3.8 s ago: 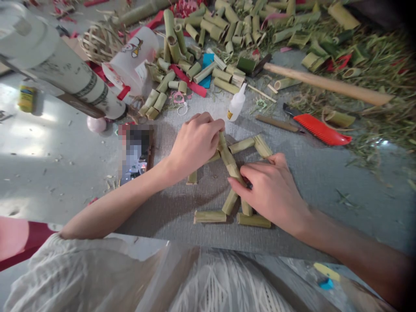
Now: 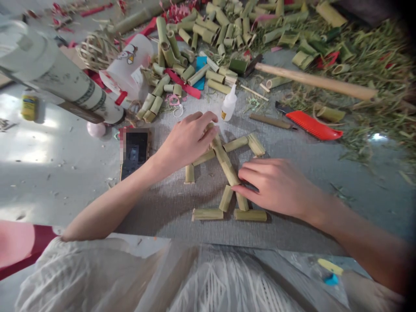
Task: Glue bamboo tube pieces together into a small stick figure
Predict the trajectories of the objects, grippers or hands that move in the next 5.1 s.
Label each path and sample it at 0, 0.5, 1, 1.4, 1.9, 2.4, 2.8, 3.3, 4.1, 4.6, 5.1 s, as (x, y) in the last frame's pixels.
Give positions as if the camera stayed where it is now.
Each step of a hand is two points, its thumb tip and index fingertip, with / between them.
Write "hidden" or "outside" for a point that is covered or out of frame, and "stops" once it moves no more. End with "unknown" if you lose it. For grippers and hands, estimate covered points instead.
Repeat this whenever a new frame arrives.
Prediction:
bamboo tube stick figure: (227, 166) (226, 167) (223, 168) (220, 168) stops
left hand: (213, 127)/(219, 125) (207, 129)/(216, 127) (223, 149)/(223, 122) (218, 165)/(227, 123) (215, 166)/(226, 126) (208, 163)/(226, 130) (206, 155)/(222, 133) (204, 153)/(220, 135) (202, 153)/(221, 130) stops
right hand: (233, 184)/(248, 186) (233, 184)/(246, 188) (228, 185)/(239, 188) (224, 185)/(234, 186) (221, 184)/(232, 186) (221, 184)/(233, 187) (221, 184)/(233, 186) (221, 186)/(233, 187) (221, 185)/(232, 185) stops

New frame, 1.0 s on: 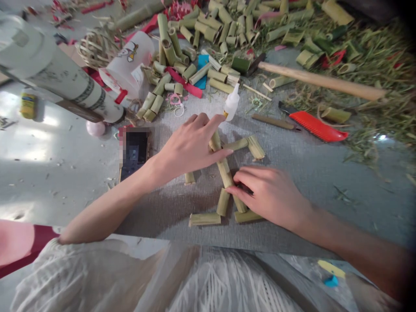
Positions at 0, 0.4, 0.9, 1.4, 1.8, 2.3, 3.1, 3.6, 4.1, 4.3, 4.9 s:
left hand: (224, 149)/(224, 122) (219, 166)/(229, 123) (216, 167)/(228, 127) (209, 164)/(228, 130) (207, 155)/(223, 133) (205, 153)/(221, 136) (203, 154)/(223, 130) stops
right hand: (229, 186)/(240, 189) (225, 186)/(235, 187) (222, 186)/(233, 188) (223, 186)/(235, 189) (222, 186)/(234, 188) (222, 188)/(235, 188) (222, 186)/(233, 187) stops

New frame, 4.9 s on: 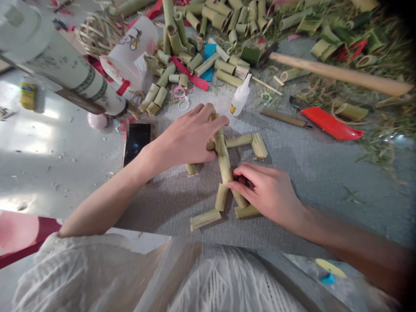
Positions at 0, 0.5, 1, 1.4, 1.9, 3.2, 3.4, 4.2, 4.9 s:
left hand: (209, 149)/(226, 126) (208, 149)/(227, 126) (208, 149)/(227, 127) (208, 149)/(227, 126) (208, 149)/(227, 127) (208, 149)/(227, 127) (208, 149)/(226, 127) (207, 148)/(227, 125) (209, 202)/(198, 202)
right hand: (226, 183)/(237, 183) (226, 183)/(237, 183) (226, 182)/(237, 182) (226, 183)/(238, 183) (225, 182)/(237, 182) (225, 182)/(237, 182) (225, 182)/(237, 182) (226, 181)/(237, 181) (251, 201)/(259, 200)

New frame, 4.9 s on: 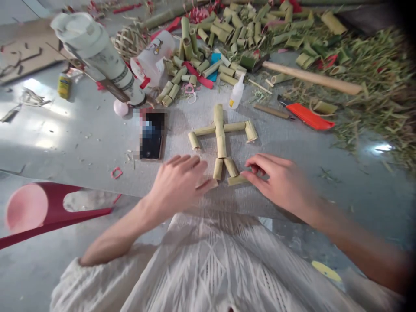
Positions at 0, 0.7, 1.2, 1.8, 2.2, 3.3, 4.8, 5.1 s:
small white glue bottle: (237, 93) (237, 93) (237, 93) (237, 93) (237, 93) (237, 93) (235, 89) (239, 83)
left hand: (210, 173)/(200, 172) (206, 187)/(199, 197) (213, 188)/(200, 199) (267, 197)/(232, 194) (230, 205)/(233, 164) (221, 182)/(228, 174) (237, 105)/(231, 91) (240, 98)/(229, 97)
right hand: (243, 171)/(250, 171) (355, 148)/(295, 157) (335, 144)/(291, 157) (319, 153)/(269, 180) (265, 179)/(245, 200) (257, 178)/(251, 166) outside (284, 17)/(286, 12)

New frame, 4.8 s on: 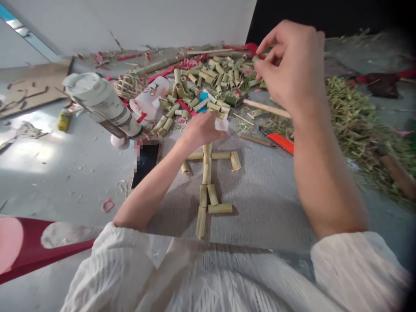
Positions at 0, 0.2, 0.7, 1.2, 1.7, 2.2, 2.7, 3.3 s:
small white glue bottle: (222, 124) (224, 120) (211, 71) (235, 58) (258, 35) (251, 66) (246, 103) (247, 102)
white rubber band: hidden hidden hidden hidden (185, 127) (189, 114) (212, 42) (214, 48)
left hand: (225, 136)/(219, 123) (226, 130)/(217, 130) (222, 83)/(200, 102) (180, 118)/(187, 121) (181, 127)/(191, 124) (187, 126)/(189, 127) (222, 75)/(215, 82) (219, 83)/(219, 81)
right hand: (256, 66)/(254, 58) (252, 79)/(253, 76) (218, 106)/(223, 101) (230, 92)/(235, 86) (243, 75)/(245, 69) (250, 96)/(260, 93) (257, 124)/(264, 118) (257, 124)/(265, 118)

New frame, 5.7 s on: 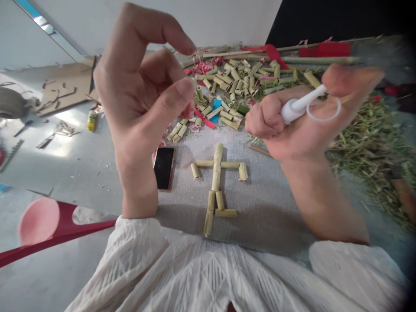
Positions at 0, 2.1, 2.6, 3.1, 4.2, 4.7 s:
small white glue bottle: (296, 108) (183, 141) stops

